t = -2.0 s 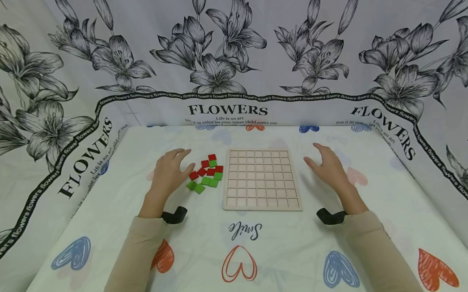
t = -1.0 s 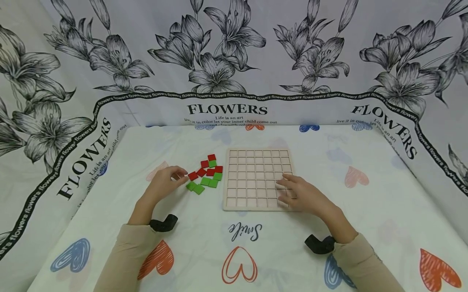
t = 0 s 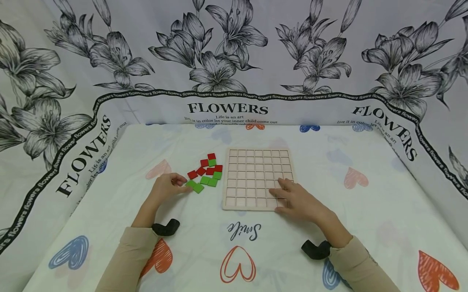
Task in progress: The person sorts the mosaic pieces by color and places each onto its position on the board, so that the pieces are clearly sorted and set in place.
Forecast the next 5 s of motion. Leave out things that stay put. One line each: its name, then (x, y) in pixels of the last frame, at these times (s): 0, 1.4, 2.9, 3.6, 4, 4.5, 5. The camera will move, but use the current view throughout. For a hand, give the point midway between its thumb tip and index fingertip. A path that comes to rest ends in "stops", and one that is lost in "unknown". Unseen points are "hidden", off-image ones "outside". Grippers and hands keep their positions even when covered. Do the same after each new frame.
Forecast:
green square mosaic tile: (191, 184) (192, 178) (227, 164) (247, 160) (257, 161) (266, 158) (275, 155)
left hand: (182, 187) (183, 181) (219, 166) (240, 163) (251, 163) (260, 159) (269, 156)

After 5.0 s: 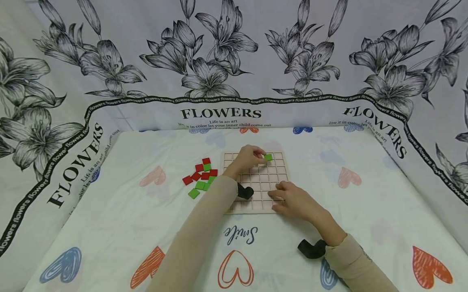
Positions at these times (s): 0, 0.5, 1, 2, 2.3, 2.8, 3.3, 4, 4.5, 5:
green square mosaic tile: (268, 157) (274, 158) (279, 160) (281, 162) stops
left hand: (263, 159) (269, 159) (273, 161) (275, 162) (273, 162) (269, 162) (259, 164) (225, 178) (206, 178) (193, 186)

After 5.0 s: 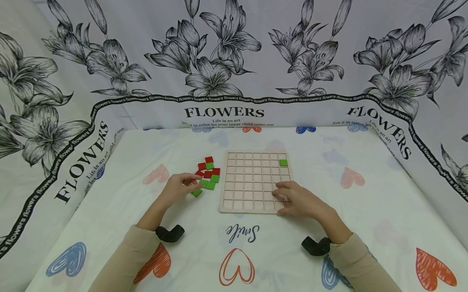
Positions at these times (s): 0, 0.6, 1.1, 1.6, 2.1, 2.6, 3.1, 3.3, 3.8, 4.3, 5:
green square mosaic tile: (196, 192) (196, 192) (196, 192) (196, 191) (194, 188) (203, 183) (210, 179) (214, 178) (223, 176) (233, 174) (248, 172)
left hand: (196, 184) (191, 191) (190, 194) (189, 195) (186, 191) (194, 187) (203, 182) (206, 181) (215, 179) (226, 176) (241, 174)

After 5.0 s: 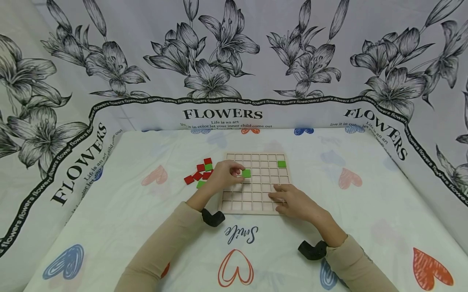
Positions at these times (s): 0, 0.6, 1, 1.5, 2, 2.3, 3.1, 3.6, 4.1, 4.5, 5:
green square mosaic tile: (246, 173) (254, 171) (258, 168) (265, 164) (270, 165) stops
left hand: (240, 176) (248, 174) (252, 170) (258, 165) (264, 165) (267, 164) (267, 165) (267, 163) (265, 163) (256, 162) (242, 162)

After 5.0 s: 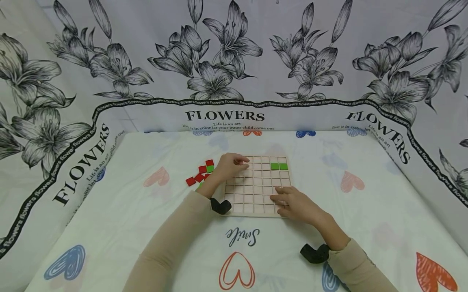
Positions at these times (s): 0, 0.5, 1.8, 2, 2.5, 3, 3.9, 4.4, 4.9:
left hand: (244, 164) (230, 165) (206, 167) (205, 168) (202, 170) (202, 170) (202, 170) (203, 169) (212, 167)

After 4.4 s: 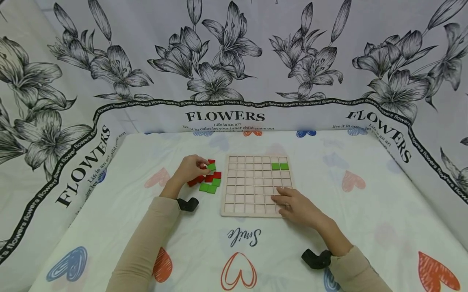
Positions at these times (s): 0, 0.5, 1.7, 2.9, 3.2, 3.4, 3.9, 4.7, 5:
green square mosaic tile: (211, 167) (220, 166) (242, 166) (257, 164) (260, 163) (261, 164) (264, 165) stops
left hand: (204, 169) (212, 168) (235, 168) (251, 166) (254, 165) (256, 165) (259, 166) stops

